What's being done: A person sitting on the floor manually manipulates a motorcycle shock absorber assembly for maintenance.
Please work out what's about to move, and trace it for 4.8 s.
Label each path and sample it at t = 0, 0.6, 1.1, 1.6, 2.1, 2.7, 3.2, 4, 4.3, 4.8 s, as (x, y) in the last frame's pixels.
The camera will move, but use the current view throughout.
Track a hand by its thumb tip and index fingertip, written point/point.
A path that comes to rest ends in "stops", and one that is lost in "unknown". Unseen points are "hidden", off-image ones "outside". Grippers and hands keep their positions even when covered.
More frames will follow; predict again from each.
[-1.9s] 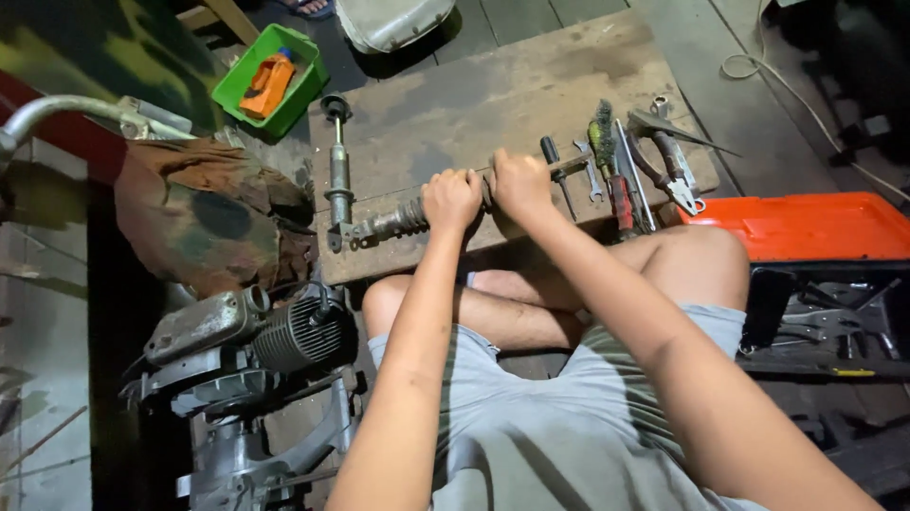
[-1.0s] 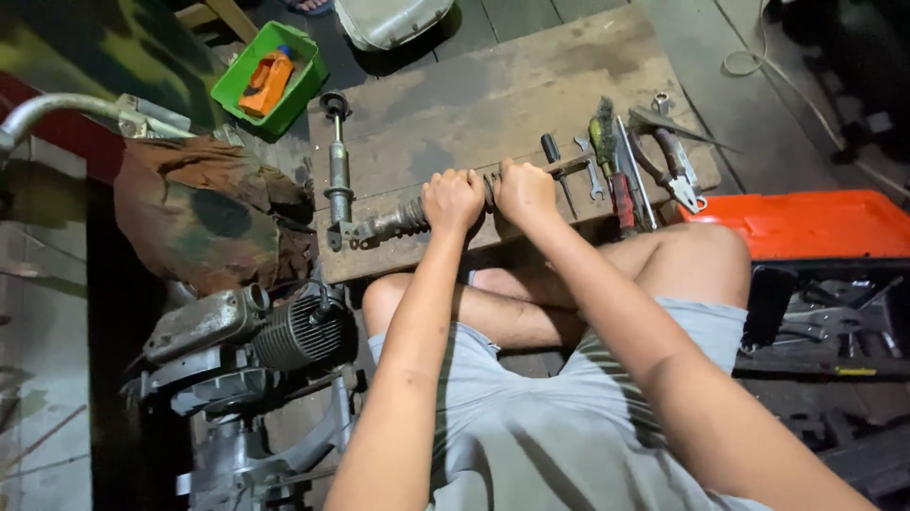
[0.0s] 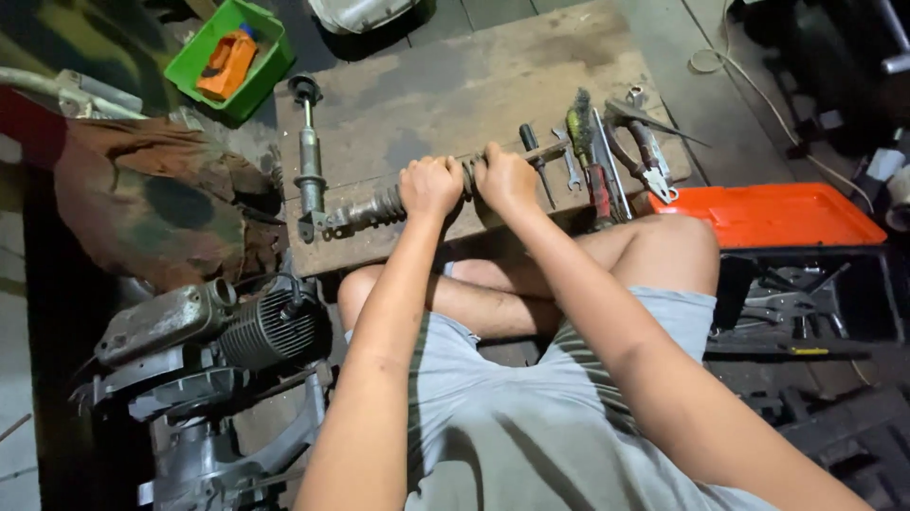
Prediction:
right hand: (482, 163)/(492, 161) (482, 159)/(488, 157) (487, 172)/(493, 169) (487, 170)/(493, 168) (481, 165)/(491, 164) (487, 184)/(495, 186) (487, 179)/(495, 185) (483, 165)/(488, 165) (486, 172)/(493, 176) (482, 159)/(490, 157)

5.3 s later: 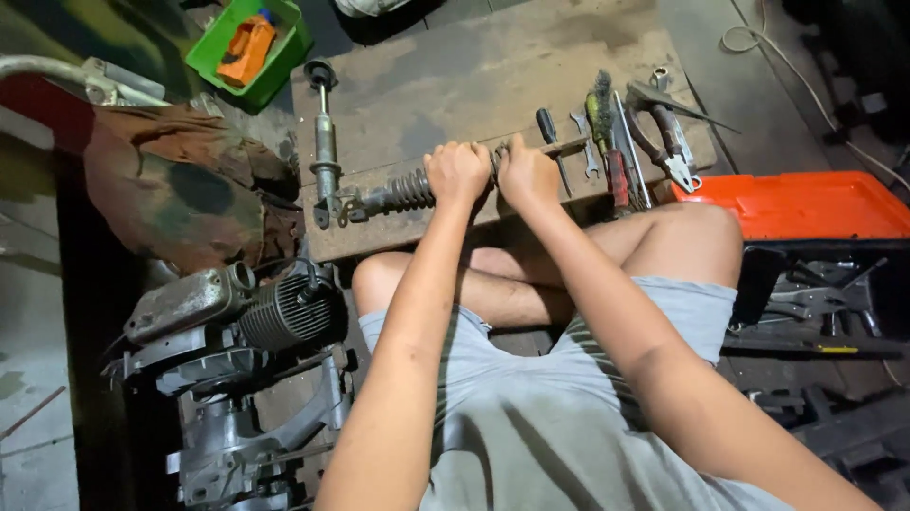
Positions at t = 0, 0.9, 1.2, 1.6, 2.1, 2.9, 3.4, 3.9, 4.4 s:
right hand: (507, 152)/(515, 154) (512, 162)/(522, 165) (518, 154)/(526, 156) (512, 155)/(520, 156) (510, 165)/(515, 161) (509, 171)/(516, 170) (510, 165)/(518, 165) (508, 158)/(517, 158) (511, 172)/(521, 170)

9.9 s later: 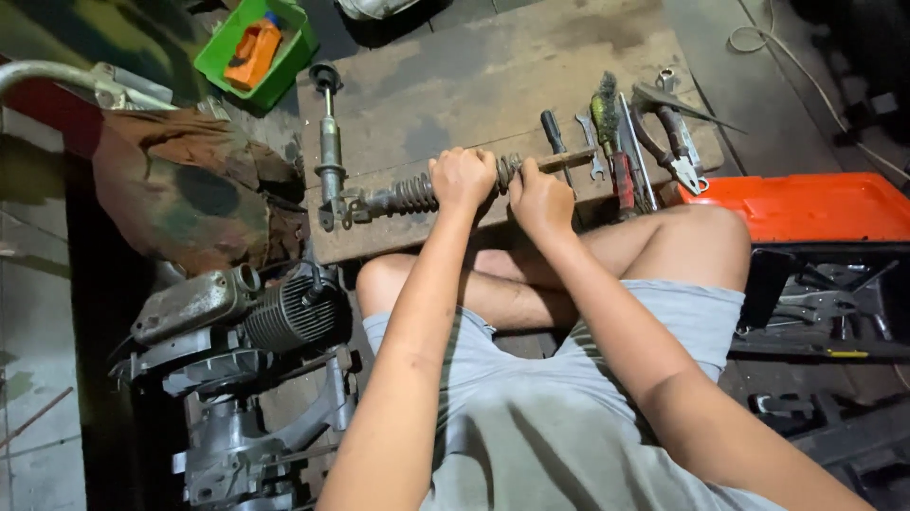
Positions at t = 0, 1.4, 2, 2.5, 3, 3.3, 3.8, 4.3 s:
right hand: (517, 175)/(527, 179) (522, 159)/(533, 165) (521, 166)/(533, 172) (523, 161)/(530, 164) (521, 164)/(528, 167) (518, 158)/(527, 157) (519, 170)/(529, 170) (519, 181)/(529, 185)

